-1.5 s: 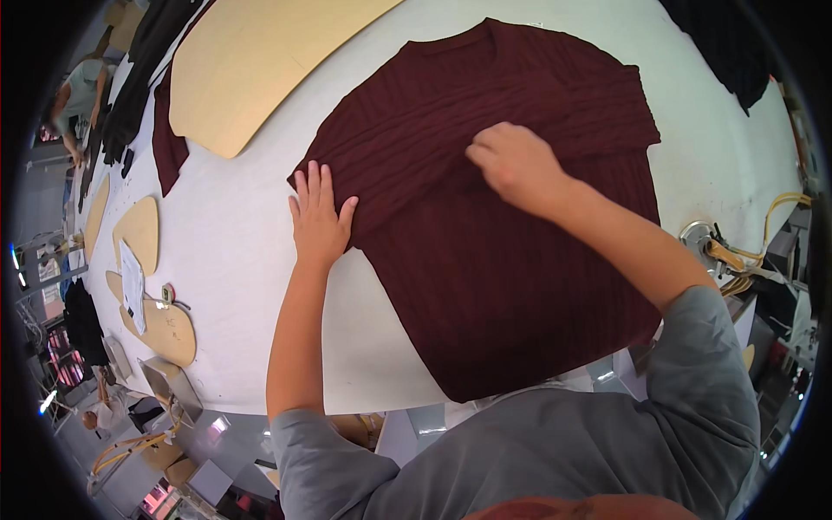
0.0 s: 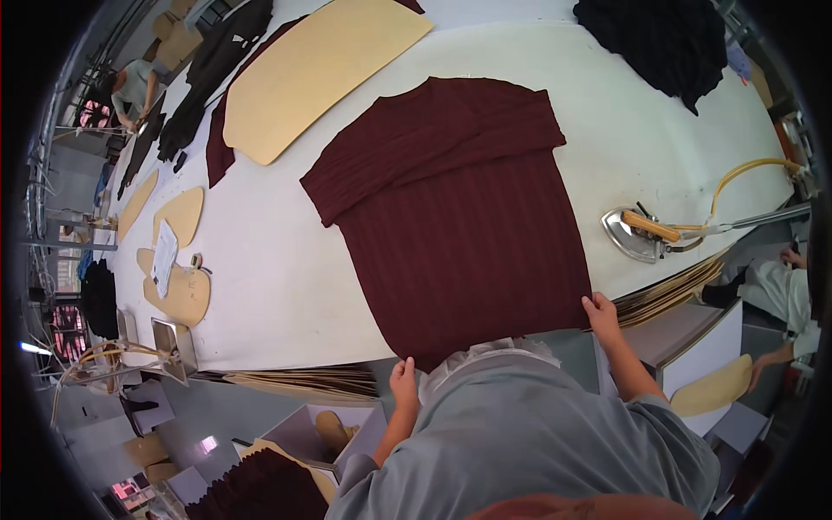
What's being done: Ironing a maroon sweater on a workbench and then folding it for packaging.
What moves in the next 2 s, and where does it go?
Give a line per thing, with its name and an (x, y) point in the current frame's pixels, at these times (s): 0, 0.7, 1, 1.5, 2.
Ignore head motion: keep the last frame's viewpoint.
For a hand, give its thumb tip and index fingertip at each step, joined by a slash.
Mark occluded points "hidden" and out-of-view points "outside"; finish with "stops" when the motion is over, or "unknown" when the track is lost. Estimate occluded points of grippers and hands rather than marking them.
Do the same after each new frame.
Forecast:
maroon knit sweater: (449, 214) (434, 142) (448, 151) (439, 147) (423, 239)
left hand: (399, 359)/(400, 358) (313, 171)/(321, 174) (342, 231)/(340, 248) (341, 206)/(347, 207) (321, 305)/(316, 285)
right hand: (586, 302)/(586, 303) (530, 86)/(528, 91) (551, 166)/(556, 178) (535, 140)/(539, 143) (533, 133)/(520, 121)

